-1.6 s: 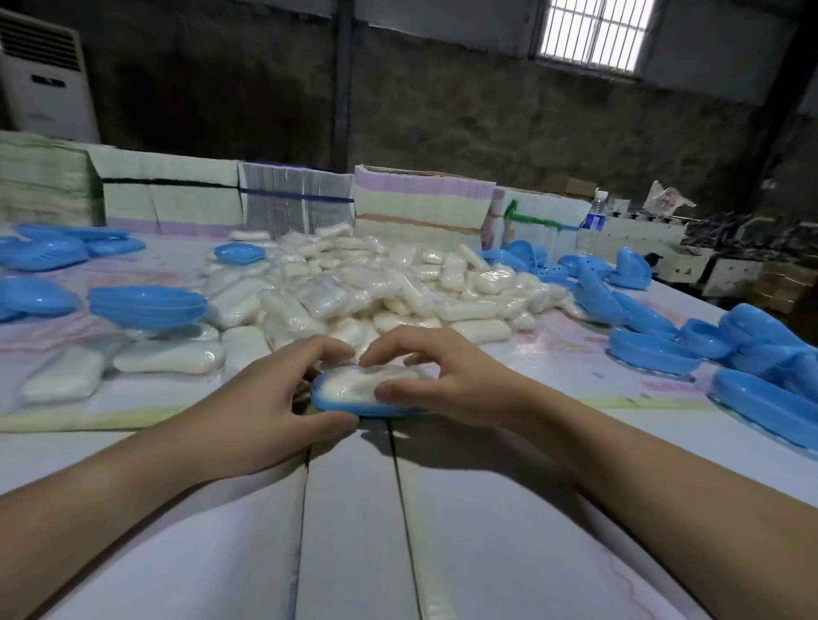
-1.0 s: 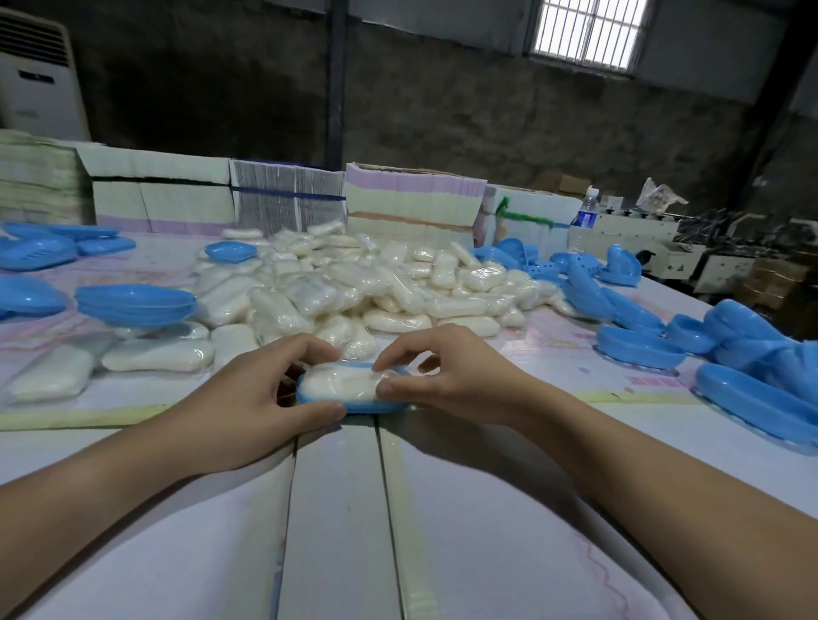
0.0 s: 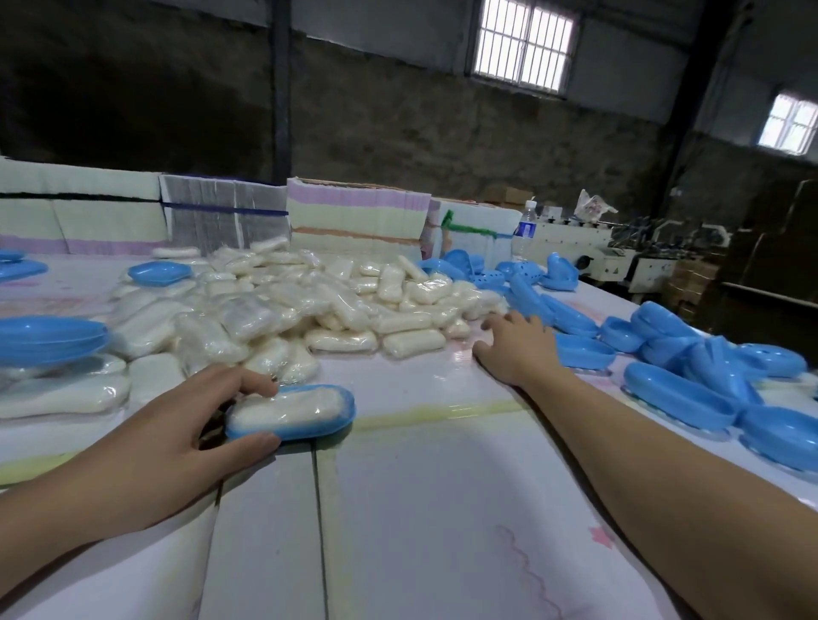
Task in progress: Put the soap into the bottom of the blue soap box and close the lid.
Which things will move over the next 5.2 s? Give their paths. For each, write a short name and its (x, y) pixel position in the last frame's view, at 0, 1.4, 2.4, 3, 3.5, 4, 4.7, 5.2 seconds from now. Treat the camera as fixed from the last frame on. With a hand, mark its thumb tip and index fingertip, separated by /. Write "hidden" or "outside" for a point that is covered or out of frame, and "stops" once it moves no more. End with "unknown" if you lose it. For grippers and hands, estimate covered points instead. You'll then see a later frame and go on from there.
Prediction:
blue soap box bottom: (294, 422) (295, 423) (288, 430) (319, 432) (315, 433) (321, 437) (311, 436) (314, 434)
wrapped white soap bar: (290, 410) (289, 408) (288, 417) (316, 420) (318, 422) (327, 430) hidden hidden
blue lid with heart holes: (579, 353) (367, 302) (284, 364) (298, 373) (290, 384) (282, 395) (293, 398) (305, 405)
left hand: (263, 448)/(276, 389) (277, 439)/(277, 380) (255, 376)/(258, 327) (268, 412)/(265, 333) (272, 429)/(271, 344) (287, 422)/(284, 344) (286, 457)/(294, 350) (297, 457)/(295, 369)
right hand: (476, 339)/(483, 327) (379, 299)/(355, 283) (323, 392)/(298, 330) (313, 392)/(313, 333) (317, 391)/(313, 358) (306, 399)/(301, 363) (312, 420)/(307, 365) (327, 428)/(313, 370)

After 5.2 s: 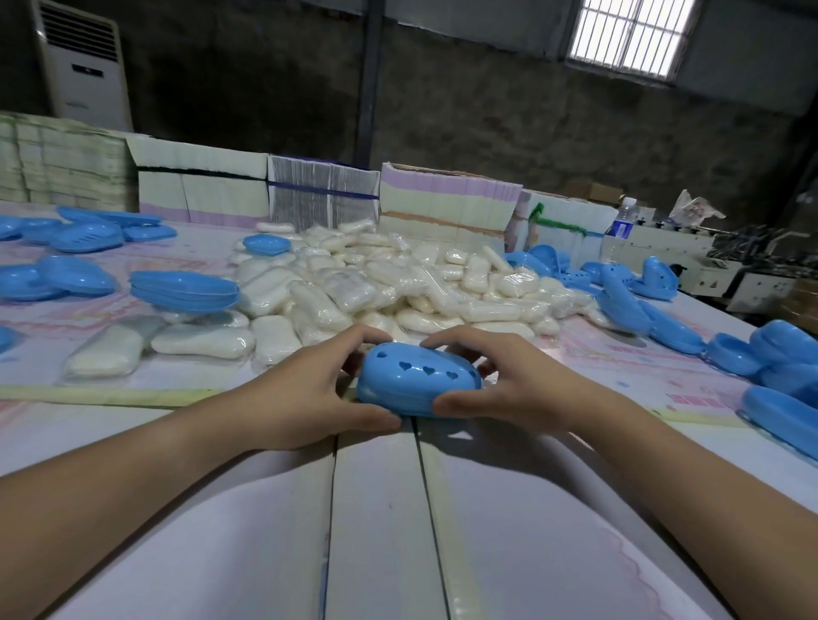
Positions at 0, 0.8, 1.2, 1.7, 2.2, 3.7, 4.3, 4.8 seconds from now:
blue soap box bottom: (417, 407) (415, 392) (417, 387) (409, 376) (411, 373) hidden hidden hidden
blue lid with heart holes: (418, 377) (415, 369) (417, 364) (409, 352) (411, 349) hidden hidden hidden
left hand: (400, 425)/(402, 344) (402, 395)/(395, 356) (397, 406)/(405, 359) (402, 397)/(408, 345) (393, 393)/(397, 334) unknown
right hand: (435, 402)/(417, 346) (418, 408)/(405, 347) (422, 404)/(410, 364) (408, 404)/(403, 356) (409, 389)/(405, 347) unknown

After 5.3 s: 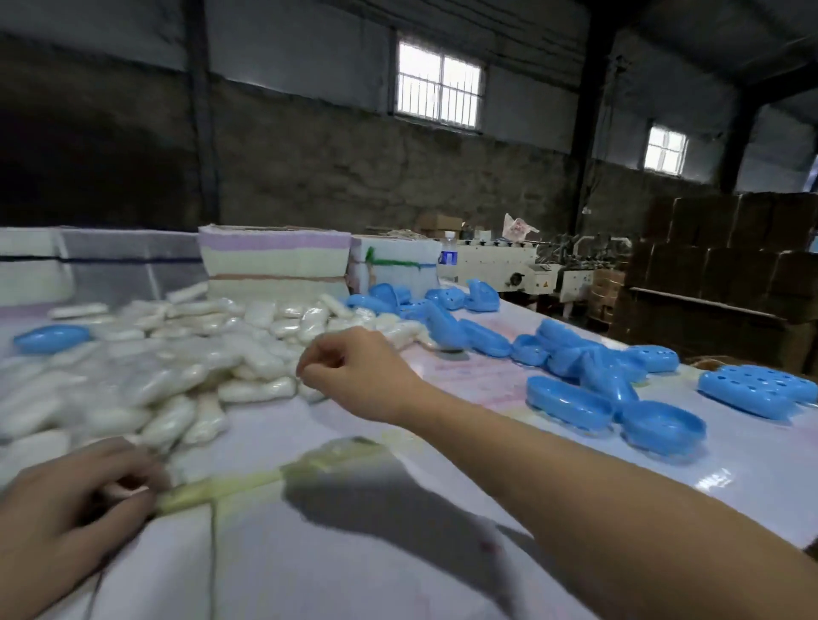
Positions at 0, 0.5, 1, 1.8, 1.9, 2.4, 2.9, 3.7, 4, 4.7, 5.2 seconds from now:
blue soap box bottom: outside outside outside (127, 527) (122, 526) (109, 507) (131, 502) (129, 507) (130, 507) (122, 511) (133, 510)
wrapped white soap bar: hidden (123, 384) (123, 384) (123, 384) (123, 384) (125, 388) (129, 384) (157, 466) (166, 476) (153, 480) (171, 479)

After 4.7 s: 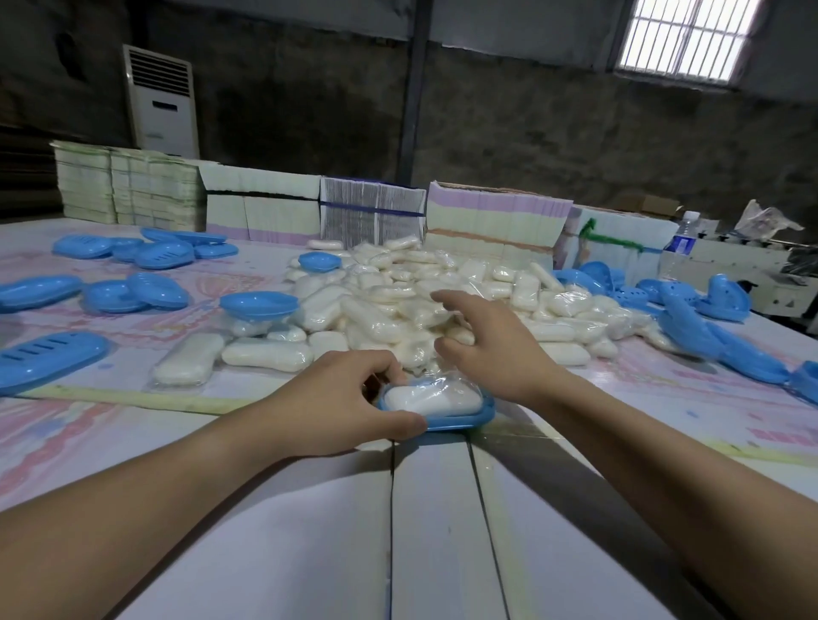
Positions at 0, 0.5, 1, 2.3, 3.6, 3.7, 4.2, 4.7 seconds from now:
blue lid with heart holes: hidden hidden hidden outside (446, 371) (437, 385) (437, 389) (434, 392)
left hand: (423, 425)/(411, 394) (424, 428)/(409, 400) (422, 428)/(407, 402) (409, 424)/(396, 384) (426, 430)/(423, 355) (424, 429)/(419, 358) (421, 433)/(419, 369) (419, 442)/(412, 370)
right hand: (439, 341)/(427, 296) (433, 357)/(419, 338) (423, 355)/(419, 338) (762, 408)/(770, 391) (489, 364)/(465, 334) (466, 375)/(448, 353) (451, 413)/(444, 362) (434, 420)/(428, 357)

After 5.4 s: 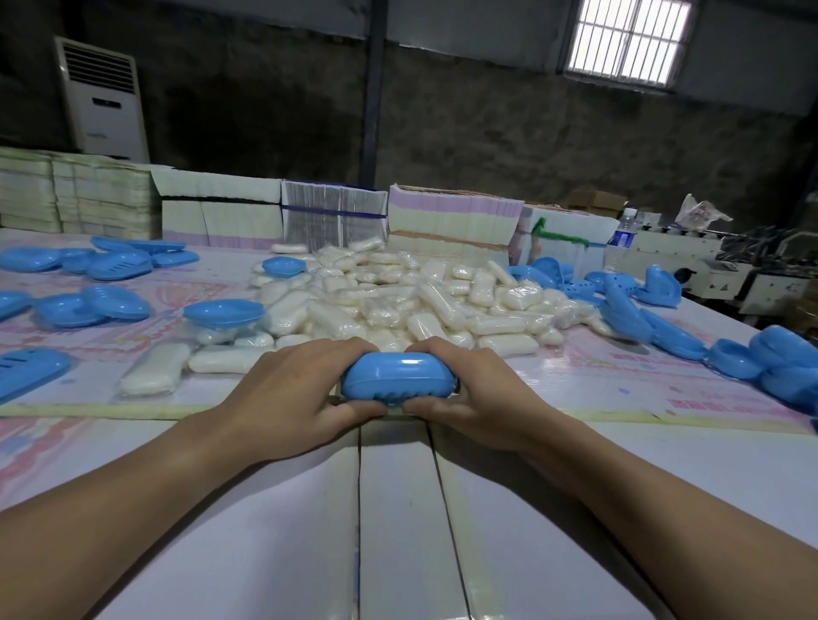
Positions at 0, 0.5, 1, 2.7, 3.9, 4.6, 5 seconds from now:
blue soap box bottom: (397, 390) (438, 359) hidden outside stops
blue lid with heart holes: (397, 369) (443, 342) hidden outside stops
blue soap box bottom: (224, 313) (224, 313) (224, 313) (224, 313) (344, 323) (400, 405) (391, 393)
left hand: (386, 407)/(381, 368) (388, 394)/(393, 320) unknown
right hand: (402, 402)/(403, 362) (440, 363)/(429, 329) unknown

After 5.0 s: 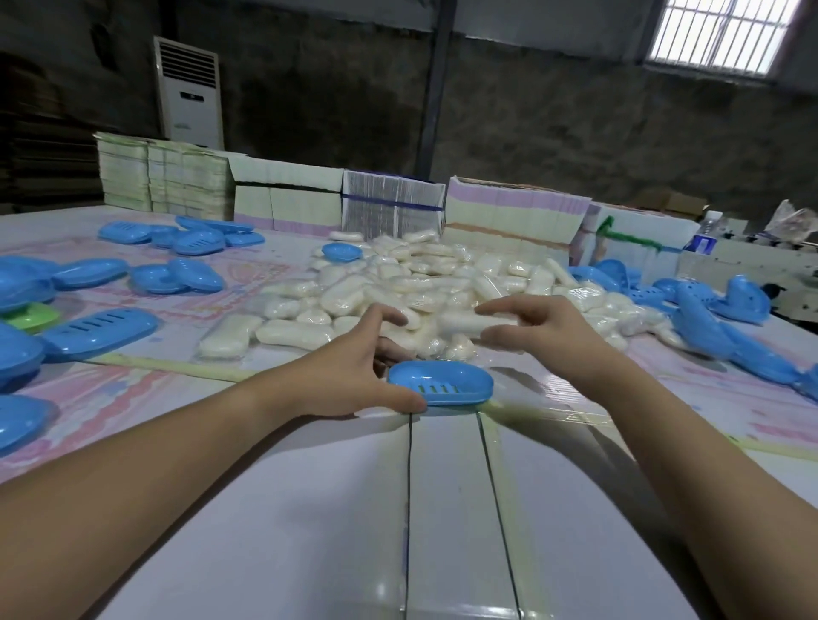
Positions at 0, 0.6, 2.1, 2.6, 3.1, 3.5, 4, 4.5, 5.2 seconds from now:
blue soap box bottom: (440, 382) (440, 397) hidden hidden hidden (463, 423) (460, 420) stops
wrapped white soap bar: (474, 325) (440, 380) hidden hidden hidden hidden hidden hidden hidden
left hand: (426, 412)/(416, 333) (425, 414)/(426, 377) unknown
right hand: (482, 333)/(476, 312) (463, 373)/(445, 356) unknown

